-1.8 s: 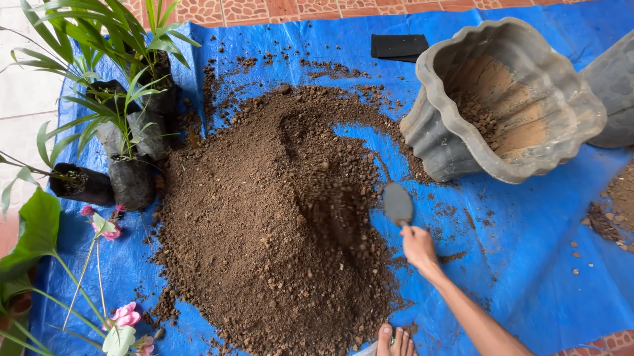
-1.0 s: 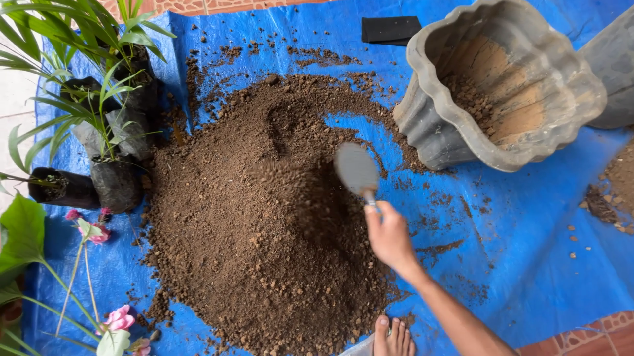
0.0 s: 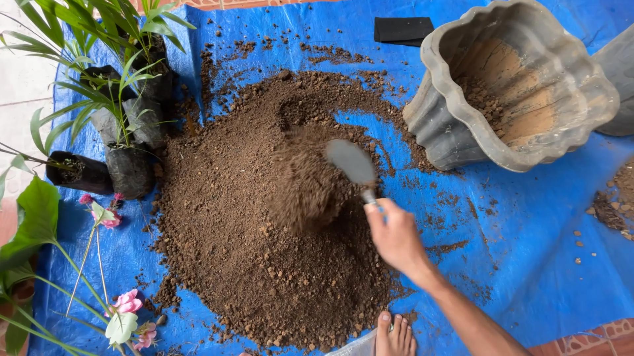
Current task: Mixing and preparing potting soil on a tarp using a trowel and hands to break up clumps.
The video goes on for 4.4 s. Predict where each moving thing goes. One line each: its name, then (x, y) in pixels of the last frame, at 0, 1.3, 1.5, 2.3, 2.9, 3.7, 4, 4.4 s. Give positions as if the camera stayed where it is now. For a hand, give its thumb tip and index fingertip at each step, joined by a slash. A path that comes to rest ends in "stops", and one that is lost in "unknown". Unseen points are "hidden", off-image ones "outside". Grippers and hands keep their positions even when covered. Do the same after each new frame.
garden trowel with blue handle: (361, 176) (381, 172) (350, 184) (425, 200) (416, 172) (419, 191) stops
left hand: (385, 311)/(403, 317) (386, 306)/(408, 317) (382, 308)/(405, 316) (385, 309)/(406, 319) (384, 311)/(407, 321) (386, 310)/(407, 321) (386, 311)/(404, 313) outside/(411, 323)
right hand: (372, 205)/(371, 216) (378, 184)/(378, 197) (347, 186)/(353, 202) (426, 213)/(426, 229) (404, 182)/(409, 173) (367, 201)/(366, 191) (383, 245)/(383, 233) (420, 213)/(416, 218)

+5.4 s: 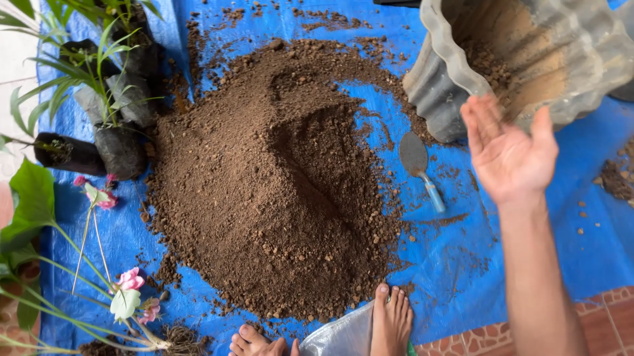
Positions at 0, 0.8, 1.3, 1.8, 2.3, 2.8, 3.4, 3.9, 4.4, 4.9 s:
garden trowel with blue handle: (419, 169) (419, 169) (419, 169) (419, 169) (419, 169) (419, 169) (419, 169) (412, 173) (397, 239) (397, 226)
left hand: (410, 350)/(411, 304) (371, 298)/(401, 287) (381, 286)/(399, 291) (384, 282)/(399, 286) (386, 285)/(404, 292) (382, 293)/(399, 285) (412, 336)/(407, 299) outside/(409, 309) (293, 348)/outside (294, 349)/outside
right hand: (525, 114)/(476, 110) (372, 219)/(375, 225) (371, 201)/(378, 209) (369, 208)/(368, 220) (517, 129)/(469, 133) (368, 250)/(371, 241) (398, 226)/(396, 218) (415, 191)/(418, 190) (404, 265)/(403, 256) (411, 250)/(410, 238)

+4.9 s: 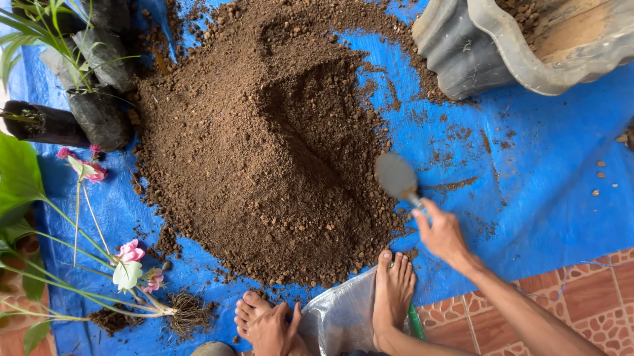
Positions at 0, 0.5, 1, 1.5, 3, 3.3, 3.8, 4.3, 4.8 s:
garden trowel with blue handle: (404, 188) (419, 151) (401, 148) (403, 167) (408, 156) (392, 133) (391, 186) (393, 172) (382, 125)
right hand: (418, 213)/(418, 200) (430, 172)/(434, 149) (404, 174)/(401, 158) (408, 186)/(401, 177) (410, 169)/(405, 160) (395, 149)/(392, 141) (400, 207)/(395, 194) (396, 192)/(393, 181) (387, 139)/(383, 130)

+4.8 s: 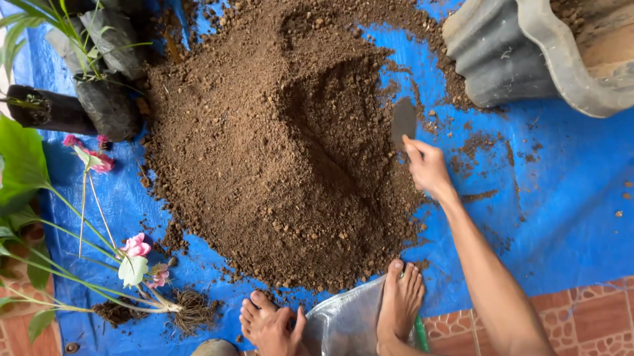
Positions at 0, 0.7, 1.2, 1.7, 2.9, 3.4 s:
garden trowel with blue handle: (405, 133) (396, 120) (423, 123) (403, 138) (413, 174) (388, 128)
right hand: (408, 148)/(404, 136) (398, 145)/(390, 135) (425, 135)/(421, 128) (406, 160)/(401, 147) (416, 190)/(411, 182) (389, 145)/(386, 134)

